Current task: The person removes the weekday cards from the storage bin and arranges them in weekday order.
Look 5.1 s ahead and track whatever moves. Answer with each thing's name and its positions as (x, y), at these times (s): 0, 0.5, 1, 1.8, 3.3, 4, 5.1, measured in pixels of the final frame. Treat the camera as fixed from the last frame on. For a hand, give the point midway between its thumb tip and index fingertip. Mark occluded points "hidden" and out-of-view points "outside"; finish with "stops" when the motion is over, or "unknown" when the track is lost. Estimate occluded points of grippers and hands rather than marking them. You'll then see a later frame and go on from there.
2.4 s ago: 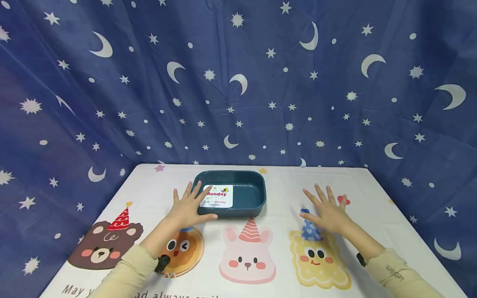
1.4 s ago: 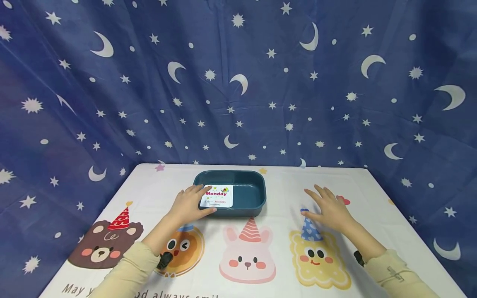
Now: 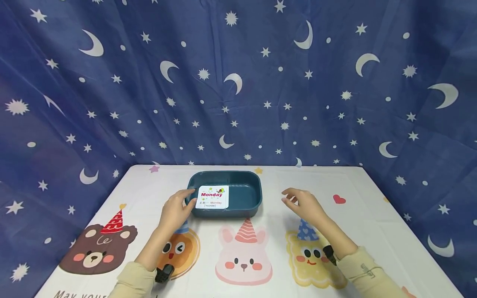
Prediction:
left hand: (195, 195) (181, 192) (179, 189) (187, 191) stops
right hand: (281, 197) (264, 196) (248, 194) (230, 189) (227, 190) (226, 189) (221, 193)

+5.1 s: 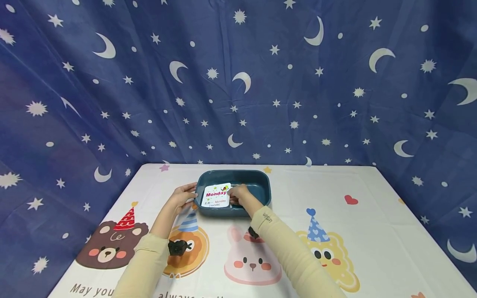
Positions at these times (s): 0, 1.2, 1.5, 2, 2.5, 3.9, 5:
Monday card: (216, 195) (233, 189) (239, 187) (260, 192) (285, 199) (291, 183) (285, 187)
right hand: (229, 192) (242, 186) (249, 185) (272, 189) (297, 194) (300, 184) (297, 189)

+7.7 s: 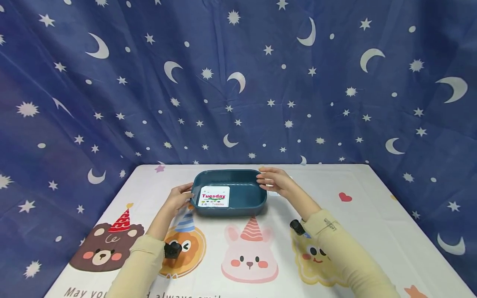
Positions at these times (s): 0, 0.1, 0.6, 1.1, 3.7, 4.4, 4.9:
Tuesday card: (214, 196) (214, 196) (214, 196) (214, 196) (218, 188) (221, 183) (231, 184)
right hand: (259, 173) (255, 173) (238, 181) (228, 187) (229, 189) (232, 186) (243, 186)

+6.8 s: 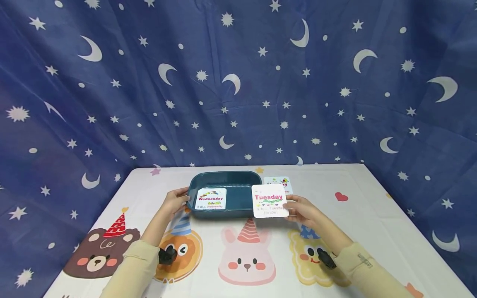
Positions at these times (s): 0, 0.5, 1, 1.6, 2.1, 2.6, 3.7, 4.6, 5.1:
Tuesday card: (270, 200) (282, 200) (294, 195) (307, 188) stops
right hand: (281, 202) (293, 201) (305, 199) (319, 194) (324, 192) (321, 191) (323, 192) (313, 181) (290, 179)

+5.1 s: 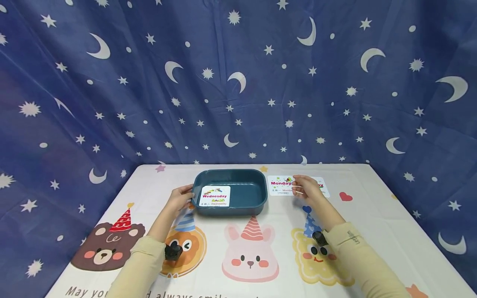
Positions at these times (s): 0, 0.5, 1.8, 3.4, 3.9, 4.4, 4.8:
right hand: (294, 178) (274, 177) (240, 183) (229, 189) unknown

